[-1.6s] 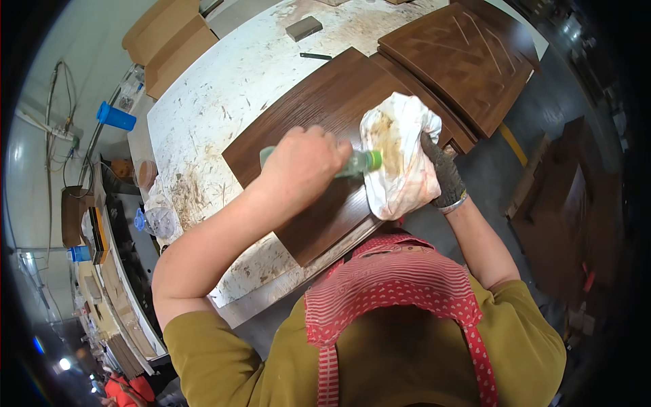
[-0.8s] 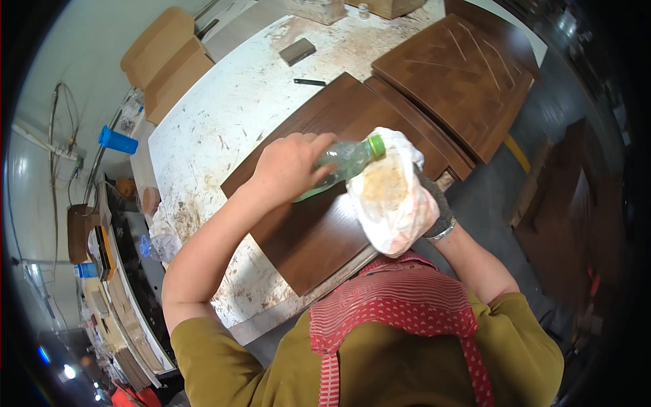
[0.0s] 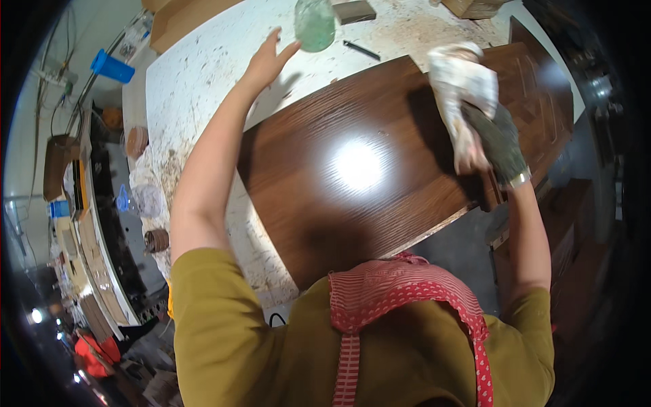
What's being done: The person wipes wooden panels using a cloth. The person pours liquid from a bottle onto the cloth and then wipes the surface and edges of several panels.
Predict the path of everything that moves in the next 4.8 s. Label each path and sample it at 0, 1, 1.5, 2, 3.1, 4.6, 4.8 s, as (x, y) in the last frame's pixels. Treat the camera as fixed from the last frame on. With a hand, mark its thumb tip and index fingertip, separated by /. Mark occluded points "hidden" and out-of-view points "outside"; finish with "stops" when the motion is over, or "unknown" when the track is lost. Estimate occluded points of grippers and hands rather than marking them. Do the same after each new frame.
stained white cloth: (461, 94) (293, 147) (320, 207) (462, 146) (305, 232) (466, 192) (465, 190)
left hand: (299, 48)/(278, 34) (254, 106)/(260, 94) (256, 123)/(257, 119) (267, 124)/(264, 116) (238, 101)/(259, 105) (420, 103)/(405, 92) (423, 106)/(410, 94)
right hand: (464, 111)/(463, 96) (312, 178)/(300, 162) (352, 212)/(347, 192) (429, 187)/(439, 167) (333, 213)/(317, 192) (464, 202)/(475, 185) (462, 203)/(475, 184)

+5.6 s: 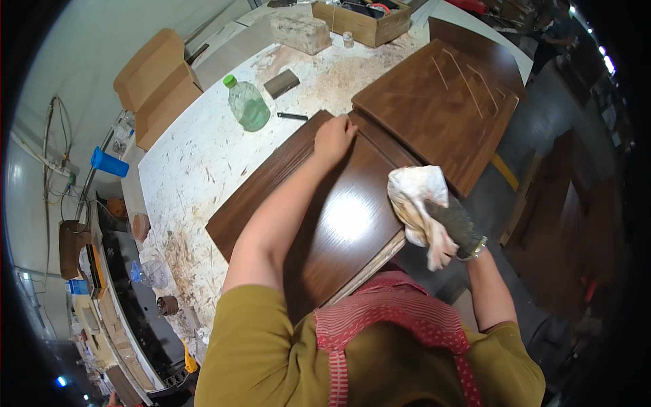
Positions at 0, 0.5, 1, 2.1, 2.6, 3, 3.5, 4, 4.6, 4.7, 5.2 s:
stained white cloth: (419, 203) (376, 107) (359, 81) (439, 261) (426, 261) (472, 230) (345, 123) (336, 127) (398, 170) (385, 210) (430, 182)
brown wooden panel: (315, 212) (315, 212) (315, 212) (304, 205) (319, 217) stops
left hand: (360, 134)/(352, 132) (457, 171)/(452, 140) (455, 162)/(449, 134) (237, 175)/(225, 175) (301, 294)/(305, 281) (337, 277)/(328, 270) (348, 227)/(329, 200) (349, 225)/(330, 200) unknown
right hand: (429, 204)/(427, 191) (384, 113)/(378, 97) (358, 89)/(353, 78) (443, 261)/(435, 254) (431, 261)/(425, 258) (482, 217)/(472, 210) (346, 132)/(339, 119) (347, 131)/(340, 121) (411, 201)/(408, 181) (396, 227)/(390, 211) (413, 214)/(409, 198)

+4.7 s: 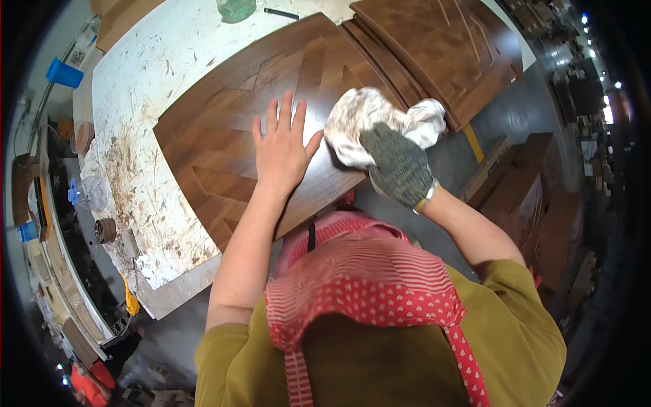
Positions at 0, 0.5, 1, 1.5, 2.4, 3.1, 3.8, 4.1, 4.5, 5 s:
stained white cloth: (368, 124) (423, 106) (456, 172) (427, 158) (420, 156) (385, 123) (405, 94) (385, 105) (362, 174) (391, 100)
left hand: (315, 136)/(297, 106) (317, 127)/(299, 97) (349, 127)/(346, 105) (391, 117)/(378, 105) (402, 124)/(381, 96) (356, 93)/(356, 66) (354, 85)/(356, 61) (353, 85)/(355, 63) (347, 85)/(350, 63) (353, 84)/(358, 63)
right hand: (378, 146)/(373, 127) (398, 136)/(395, 119) (455, 163)/(457, 159) (428, 144)/(425, 144) (419, 143)/(421, 136) (389, 153)/(392, 124) (401, 126)/(395, 108) (383, 146)/(376, 121) (383, 168)/(370, 149) (377, 143)/(368, 123)

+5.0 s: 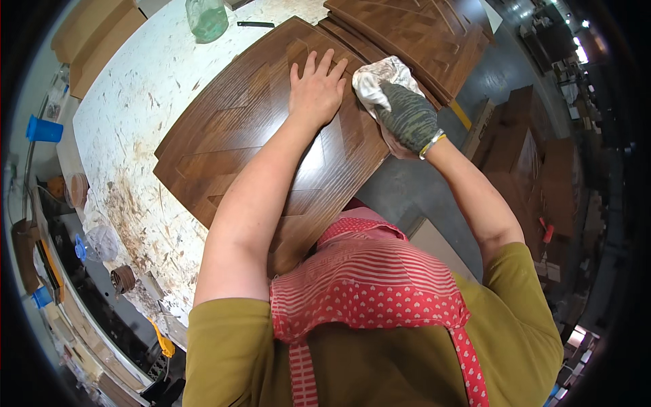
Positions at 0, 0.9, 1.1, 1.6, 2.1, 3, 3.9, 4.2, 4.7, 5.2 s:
stained white cloth: (381, 90) (387, 94) (386, 113) (393, 57) (228, 106) (167, 165) (259, 149) (297, 128) (306, 104) (333, 108)
left hand: (342, 81)/(342, 60) (344, 83)/(346, 62) (346, 88)/(349, 68) (264, 86)/(248, 64) (172, 160)/(163, 150) (143, 161)/(172, 148) (151, 151)/(159, 138) (236, 111)/(248, 101) (209, 111)/(197, 105) (276, 90)/(299, 84)
right hand: (377, 133)/(365, 115) (387, 126)/(380, 109) (384, 141)/(379, 123) (390, 54)/(387, 44) (237, 99)/(223, 92) (186, 187)/(179, 181) (262, 132)/(245, 138) (310, 93)/(289, 105) (358, 61)/(338, 56) (352, 74)/(325, 71)

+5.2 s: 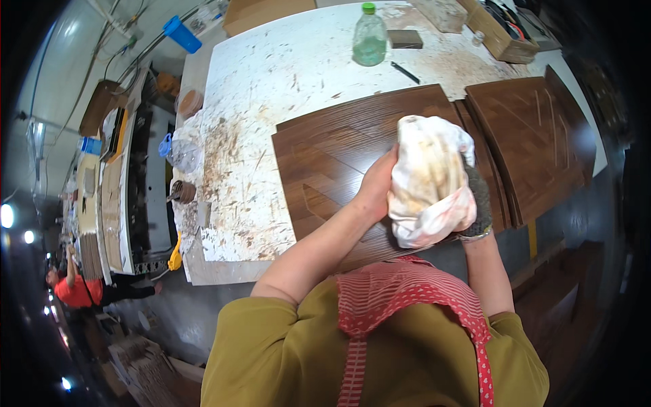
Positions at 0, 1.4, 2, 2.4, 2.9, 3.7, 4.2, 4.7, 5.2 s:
stained white cloth: (430, 181) (435, 192) (441, 192) (445, 189) (451, 183) (390, 92) (292, 178) (285, 124) (276, 171)
plastic bottle with green cap: (369, 38) (400, 167) (400, 158) (403, 177) (388, 75) (355, 50) stops
left hand: (397, 142)/(416, 146) (375, 170)/(405, 151) (384, 156)/(410, 145) (382, 175)/(410, 162) (380, 79)/(377, 61) (391, 236)/(392, 201) (398, 231)/(395, 198) (404, 229)/(401, 196) (414, 246)/(416, 211)
right hand: (457, 163)/(440, 148) (452, 178)/(429, 167) (458, 182)/(432, 171) (461, 178)/(440, 165) (467, 175)/(450, 162) (397, 108)/(387, 94) (287, 175)/(284, 164) (292, 135)/(288, 133) (280, 189)/(279, 177)

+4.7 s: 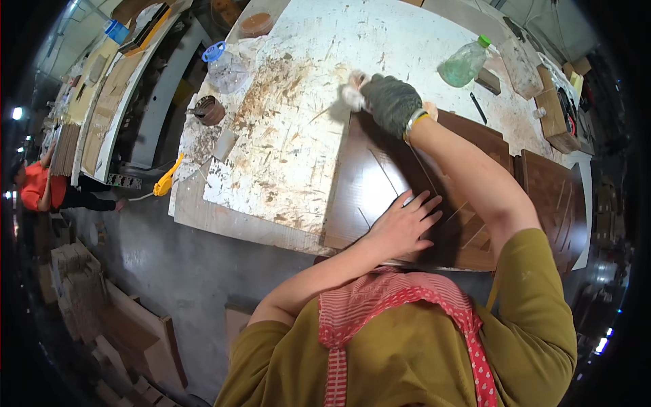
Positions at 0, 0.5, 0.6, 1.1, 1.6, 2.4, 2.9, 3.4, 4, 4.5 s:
stained white cloth: (364, 95) (341, 136) (332, 214) (334, 223) (328, 211) (346, 225) (379, 117) (383, 215) (498, 243) (507, 227)
brown wooden panel: (422, 183) (422, 183) (422, 183) (422, 183) (411, 176) (416, 190) (423, 186) (420, 185) (428, 191) (427, 186)
left hand: (428, 243)/(438, 211) (428, 261)/(445, 230) (432, 263)/(445, 232) (424, 253)/(441, 228) (328, 164)/(326, 143) (360, 122)/(342, 96) (366, 98)/(360, 82) (362, 95)/(360, 86) (361, 101)/(357, 86) (443, 190)/(457, 174)
right hand: (367, 109)/(362, 104) (339, 156)/(338, 143) (334, 205)/(328, 192) (346, 233)/(334, 215) (340, 224)/(333, 211) (346, 245)/(340, 234) (390, 129)/(387, 113) (380, 235)/(380, 223) (491, 244)/(494, 231) (501, 228)/(507, 220)

